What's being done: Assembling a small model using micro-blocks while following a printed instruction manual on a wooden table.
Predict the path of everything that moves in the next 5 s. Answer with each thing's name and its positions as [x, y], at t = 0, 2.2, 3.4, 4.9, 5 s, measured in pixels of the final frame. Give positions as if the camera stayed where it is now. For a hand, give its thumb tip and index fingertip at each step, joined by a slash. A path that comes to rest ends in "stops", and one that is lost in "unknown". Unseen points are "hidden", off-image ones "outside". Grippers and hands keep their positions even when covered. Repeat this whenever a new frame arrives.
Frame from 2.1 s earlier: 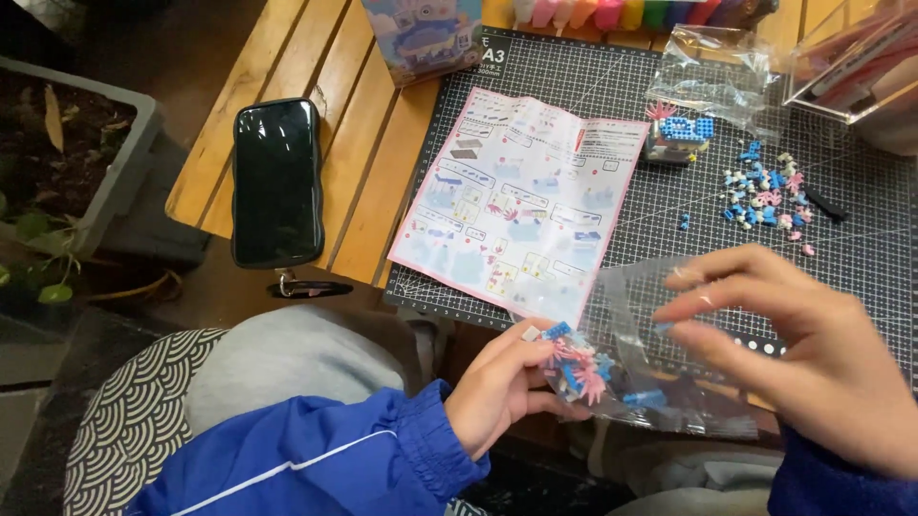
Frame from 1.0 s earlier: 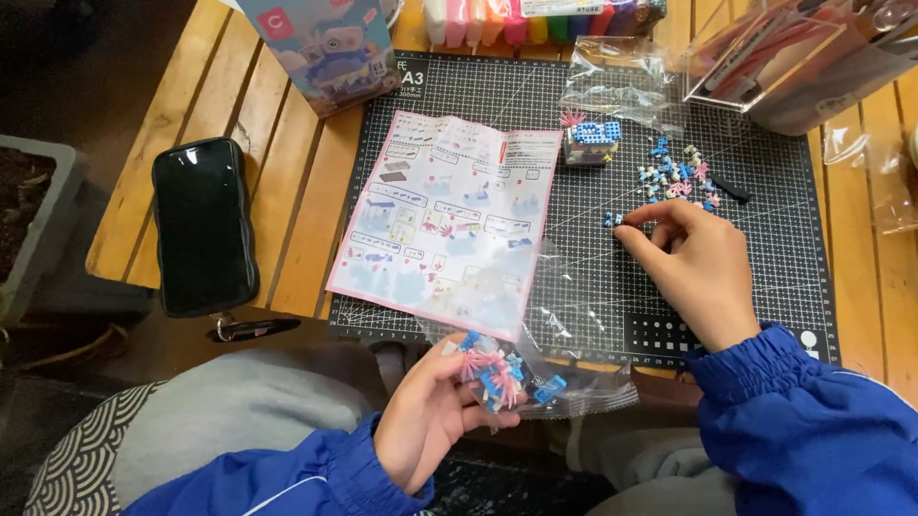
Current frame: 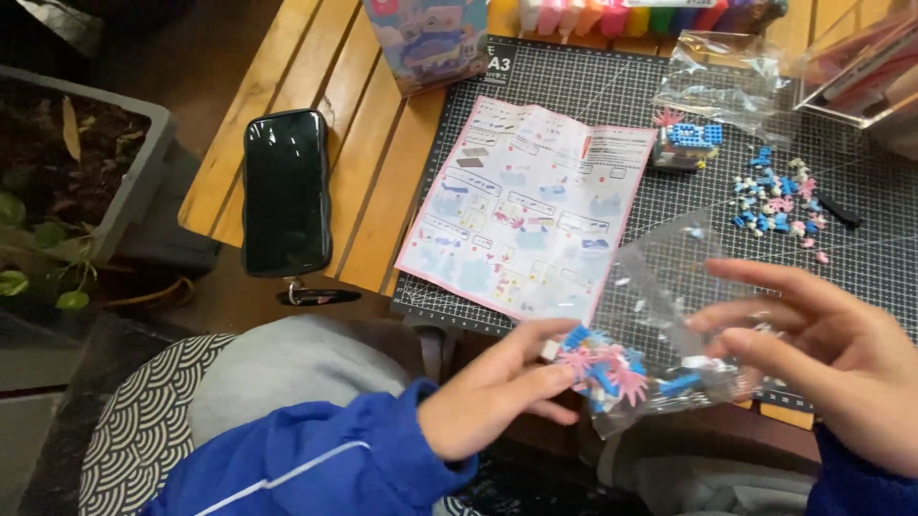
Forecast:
clear plastic bag of micro-blocks: [660, 337] [735, 305] [605, 345] [582, 329] [587, 332]
pink-bordered instruction sheet: [528, 209] [533, 199] [499, 191] stops
left hand: [568, 372]/[578, 324] [420, 277]/[393, 263] [548, 339]/[544, 314] [521, 336]/[520, 299] [526, 335]/[524, 298]
right hand: [725, 338]/[707, 266] [816, 306]/[815, 231] [808, 240]/[794, 233] [739, 192]/[743, 195] [711, 206]/[716, 202]

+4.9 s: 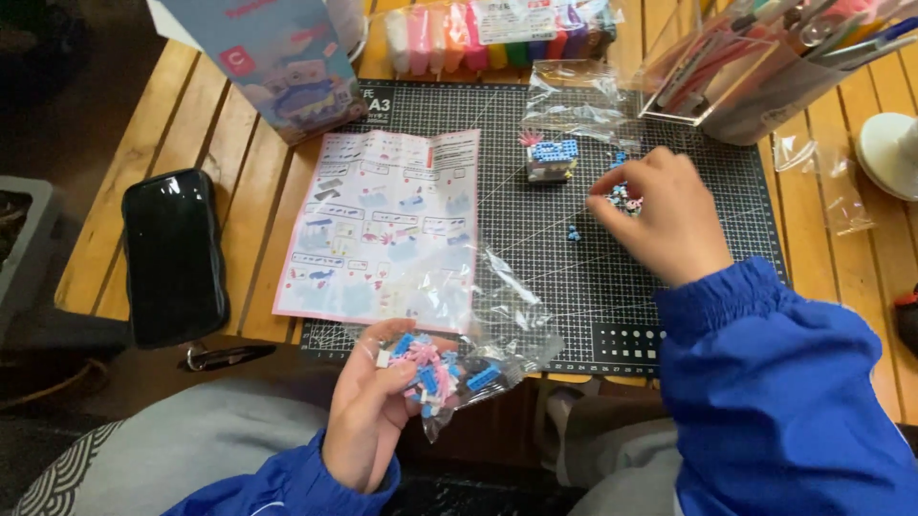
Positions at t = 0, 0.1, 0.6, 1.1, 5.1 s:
clear plastic bag of micro-blocks: [473, 344] [476, 347] [478, 341] [476, 317] hidden
pink-bordered instruction sheet: [383, 226] [383, 226] [383, 226] [383, 226] [392, 206]
left hand: [414, 363]/[415, 327] [417, 361]/[418, 325] [417, 366]/[416, 331] [421, 369]/[411, 315] [294, 338]/[270, 267]
right hand: [591, 197]/[597, 199] [571, 213]/[576, 208] [555, 222]/[555, 217] [533, 341]/[528, 258] unknown

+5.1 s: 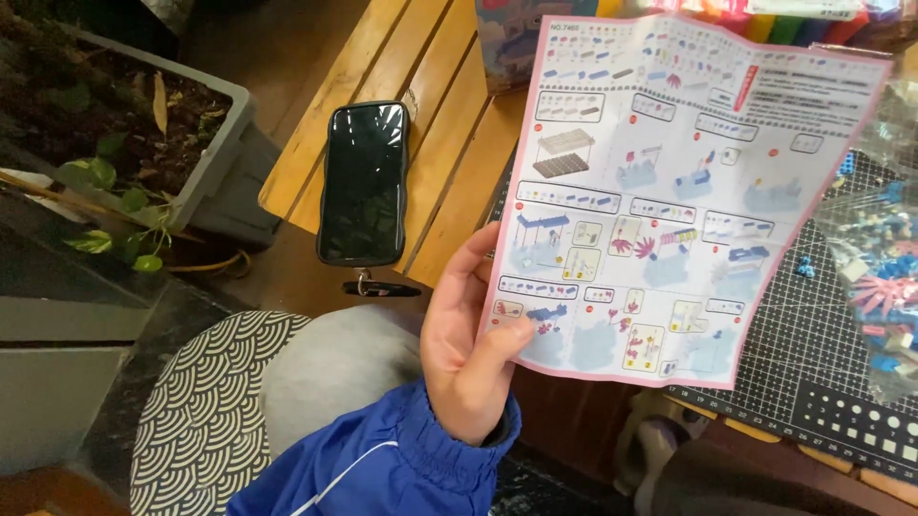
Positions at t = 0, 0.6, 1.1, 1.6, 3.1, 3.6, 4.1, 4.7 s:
clear plastic bag of micro-blocks: hidden hidden outside outside [791, 378] [777, 417] stops
pink-bordered instruction sheet: [667, 201] [639, 198] [558, 236] [566, 235] [581, 223] stops
left hand: [522, 320]/[497, 232] [521, 300]/[488, 227] [500, 289]/[466, 230] [502, 281]/[457, 226] [652, 391]/[642, 318] [666, 403]/[663, 343] [663, 395]/[663, 333] [643, 384]/[668, 344]

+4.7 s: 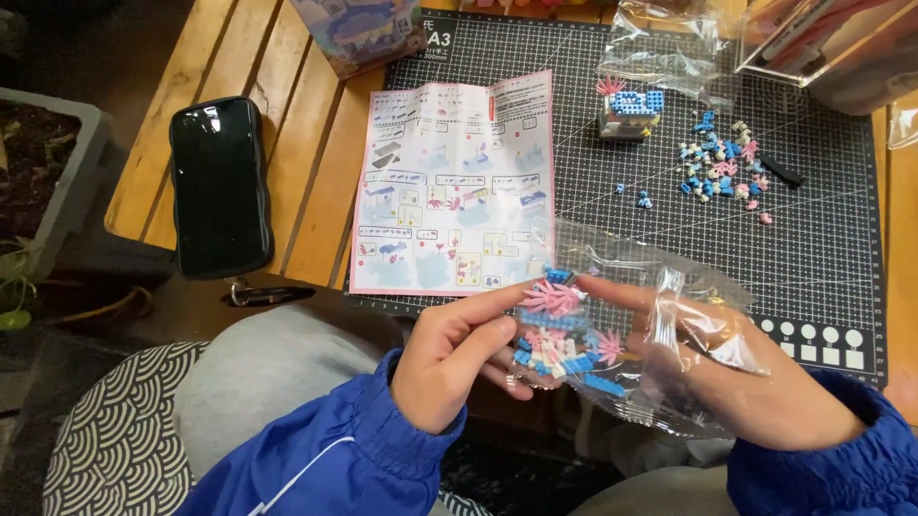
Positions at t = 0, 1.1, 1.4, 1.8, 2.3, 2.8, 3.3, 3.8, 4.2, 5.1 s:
clear plastic bag of micro-blocks: [628, 330] [628, 332] [634, 325] [637, 324] [638, 320] [631, 335] [627, 310] [608, 291] [598, 287] [532, 313]
left hand: [513, 325]/[537, 284] [523, 330]/[541, 280] [524, 354]/[536, 267] [521, 357]/[540, 268] [524, 350]/[536, 265] [529, 340]/[544, 276] [551, 312]/[552, 264] [553, 315]/[548, 287] [538, 324]/[526, 293] [504, 330]/[493, 299]
right hand: [635, 334]/[579, 282] [648, 342]/[596, 360] [648, 331]/[589, 307] [642, 337]/[592, 352] [632, 328]/[591, 263] [639, 333]/[577, 342] [668, 300]/[612, 285] [643, 300]/[624, 297] [665, 271]/[650, 264] [831, 142]/[807, 125]

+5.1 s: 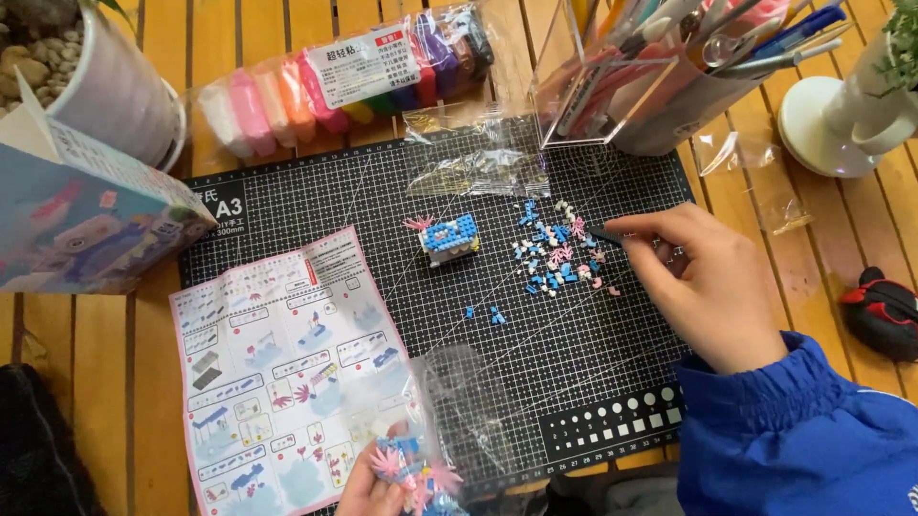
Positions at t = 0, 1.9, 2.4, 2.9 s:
black brick separator tool: [605, 235] [586, 234] [582, 232] [584, 226]
right hand: [632, 241]/[607, 227] [591, 240]/[584, 215] [581, 238]/[574, 217] [583, 231]/[577, 215]

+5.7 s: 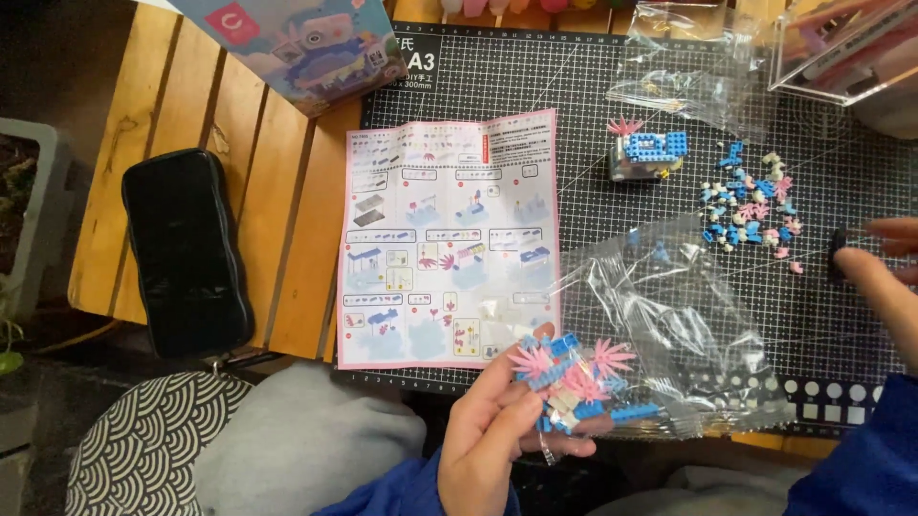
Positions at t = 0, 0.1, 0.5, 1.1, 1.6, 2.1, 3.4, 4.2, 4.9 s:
clear plastic bag of micro-blocks: [638, 341] [641, 344] [625, 343] [647, 356] [729, 473] [683, 426] [602, 399] [606, 414] [591, 401]
left hand: [539, 390]/[549, 337] [537, 389]/[543, 329] [534, 390]/[556, 347] [532, 384]/[564, 346] [511, 373]/[554, 328] [525, 422]/[476, 339] [529, 385]/[498, 318] [547, 392]/[520, 329] [541, 382]/[514, 328]

